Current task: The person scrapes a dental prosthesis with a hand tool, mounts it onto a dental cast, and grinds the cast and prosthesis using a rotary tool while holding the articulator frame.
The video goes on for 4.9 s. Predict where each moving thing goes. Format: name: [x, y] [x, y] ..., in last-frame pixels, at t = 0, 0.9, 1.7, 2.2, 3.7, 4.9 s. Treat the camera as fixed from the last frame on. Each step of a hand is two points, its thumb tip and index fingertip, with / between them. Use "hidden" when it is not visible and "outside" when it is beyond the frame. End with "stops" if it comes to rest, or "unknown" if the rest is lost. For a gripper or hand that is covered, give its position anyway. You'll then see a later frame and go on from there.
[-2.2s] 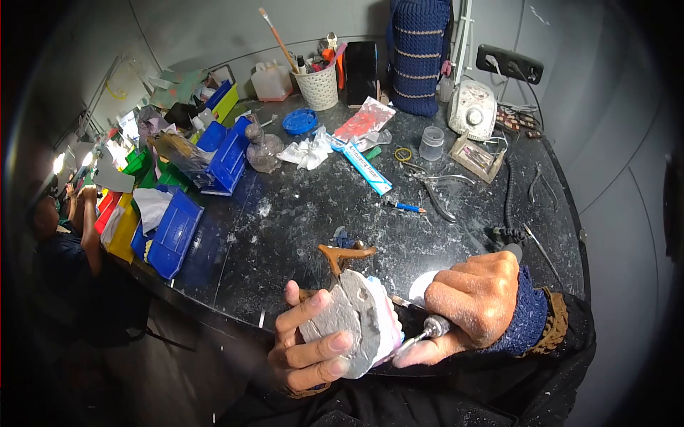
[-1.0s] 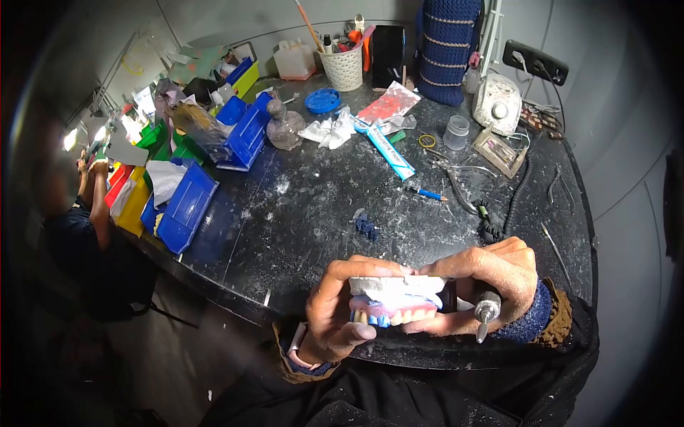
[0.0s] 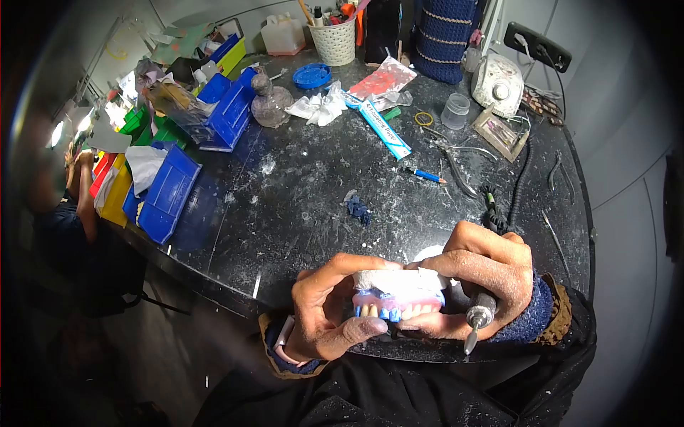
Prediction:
plaster dental cast with pink denture on bronze articulator frame: [398, 294] [391, 288] [385, 310] stops
rotary handpiece with metal bur: [481, 313] [477, 309] [446, 293] [440, 296] [442, 305] [443, 314]
left hand: [386, 324]/[385, 263] [381, 317]/[376, 258] [391, 335]/[400, 280] [396, 337]/[399, 282] [397, 342]/[408, 293] [397, 340]/[407, 293]
right hand: [411, 319]/[423, 265] [407, 319]/[421, 266] [427, 350]/[462, 275] [422, 347]/[455, 277] [423, 357]/[457, 287] [416, 350]/[458, 285]

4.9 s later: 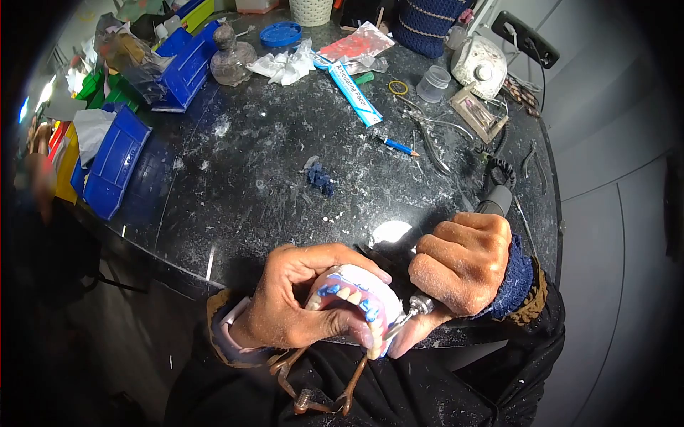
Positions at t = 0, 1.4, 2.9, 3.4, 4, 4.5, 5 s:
plaster dental cast with pink denture on bronze articulator frame: [355, 304] [352, 304] [355, 309] [357, 321] [357, 321] [358, 322] [364, 318]
rotary handpiece with metal bur: [422, 303] [424, 290] [425, 291] [426, 299] [427, 300] [429, 307] [464, 299]
left hand: [375, 338]/[382, 280] [376, 339]/[380, 283] [377, 347]/[385, 289] [373, 364]/[389, 309] [376, 363]/[388, 309] [372, 365]/[387, 307] [374, 348]/[373, 291]
right hand: [391, 343]/[439, 271] [399, 338]/[440, 264] [400, 345]/[445, 271] [400, 351]/[451, 275] [398, 342]/[458, 275] [393, 351]/[459, 279] [414, 342]/[461, 263]

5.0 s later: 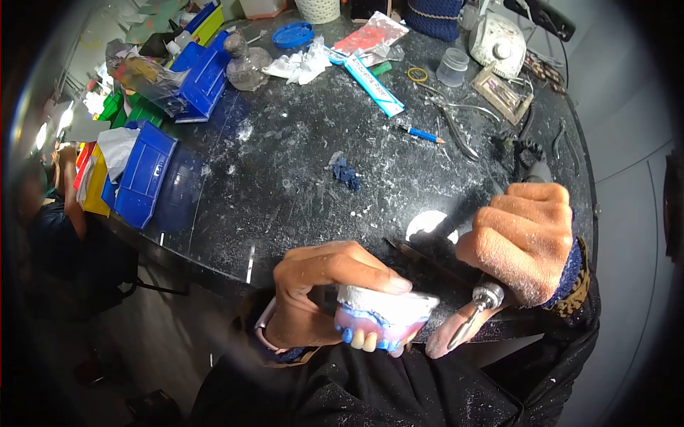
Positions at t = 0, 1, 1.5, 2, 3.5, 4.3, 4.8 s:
plaster dental cast with pink denture on bronze articulator frame: [383, 315] [385, 303] [392, 303] [407, 312] [382, 275] [375, 271] [374, 270]
rotary handpiece with metal bur: [488, 295] [508, 301] [497, 309] [510, 282] [468, 268] [461, 274] [462, 273]
left hand: [393, 346]/[392, 287] [389, 336]/[375, 269] [392, 330]/[371, 264] [367, 386]/[410, 236] [415, 325]/[354, 213] [412, 314]/[354, 219] [412, 315]/[350, 219]
right hand: [437, 340]/[485, 256] [413, 343]/[401, 243] [410, 336]/[398, 256] [433, 329]/[405, 239] [419, 293]/[491, 247] [412, 297]/[490, 259] [413, 297]/[485, 259]

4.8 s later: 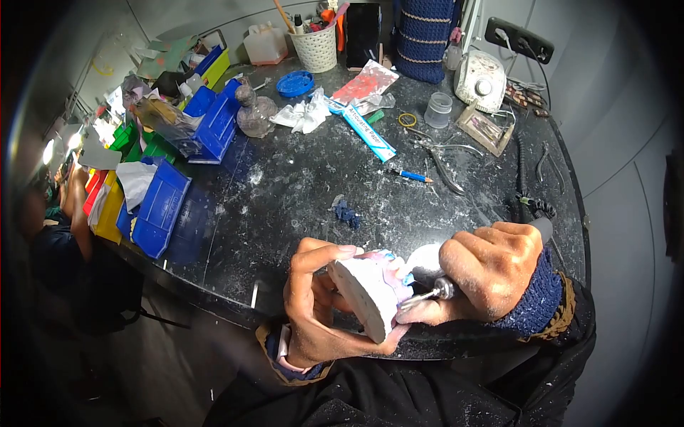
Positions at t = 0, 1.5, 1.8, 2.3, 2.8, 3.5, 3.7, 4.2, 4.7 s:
plaster dental cast with pink denture on bronze articulator frame: [371, 288] [370, 289] [366, 293] [383, 315] [371, 289] [371, 285] [373, 286] [372, 290] [372, 295]
rotary handpiece with metal bur: [445, 288] [444, 290] [458, 339] [469, 352] [447, 293] [437, 305] [439, 296] [438, 302] [439, 312]
left hand: [406, 326]/[351, 248] [410, 328]/[349, 251] [422, 319]/[328, 268] [346, 350]/[355, 222] [364, 348]/[312, 222] [371, 341]/[317, 227] [370, 345]/[315, 229] [364, 363]/[312, 231] [356, 345]/[310, 245]
right hand: [405, 311]/[462, 275] [409, 311]/[457, 268] [400, 343]/[405, 286] [430, 327]/[401, 295] [405, 338]/[454, 276] [406, 331]/[452, 280] [404, 325]/[452, 277] [403, 328]/[452, 280] [407, 339]/[452, 287]

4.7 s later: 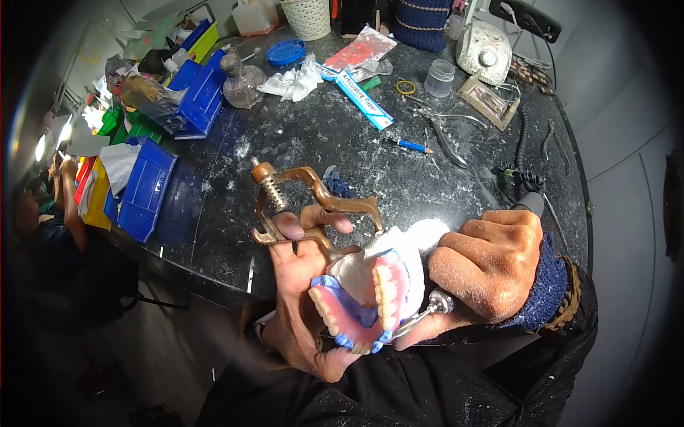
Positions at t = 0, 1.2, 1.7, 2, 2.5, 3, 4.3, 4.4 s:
rotary handpiece with metal bur: [441, 302] [442, 307] [439, 305] [444, 296] [439, 302] [439, 295] [444, 289] [441, 288]
left hand: [347, 341]/[292, 224] [352, 369]/[287, 256] [361, 370]/[298, 256] [357, 371]/[293, 249] [355, 364]/[288, 247] [362, 356]/[287, 248] [358, 352]/[276, 251] [360, 348]/[277, 253]
right hand: [405, 331]/[458, 273] [408, 330]/[456, 272] [412, 329]/[457, 275] [401, 324]/[460, 266] [401, 324]/[461, 273] [397, 316]/[456, 269] stops

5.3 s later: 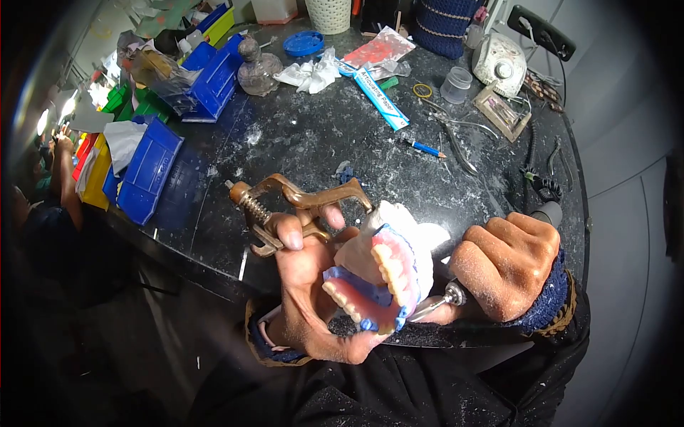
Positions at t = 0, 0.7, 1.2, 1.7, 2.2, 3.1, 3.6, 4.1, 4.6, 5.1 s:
plaster dental cast with pink denture on bronze articulator frame: [376, 266] [369, 260] [384, 282] [421, 245] [411, 248] [390, 240] [393, 234] stops
rotary handpiece with metal bur: [456, 292] [479, 283] [519, 257] [554, 254] [531, 267] [509, 244] [515, 251] [516, 254] stops
left hand: [373, 350]/[303, 240] [382, 336]/[291, 235] [412, 356]/[280, 211] [369, 309]/[351, 183] [360, 277]/[356, 204] [361, 295]/[337, 227] [348, 269]/[341, 206] [351, 269]/[345, 208] [349, 271]/[335, 190] [346, 273]/[332, 198]
right hand: [416, 299]/[475, 268] [426, 303]/[479, 253] [448, 325]/[429, 223] [476, 283]/[472, 207] [448, 291]/[456, 234] [439, 269]/[430, 186] [444, 287]/[439, 179] [439, 279]/[439, 174] [433, 280]/[446, 171] [431, 284]/[447, 165]

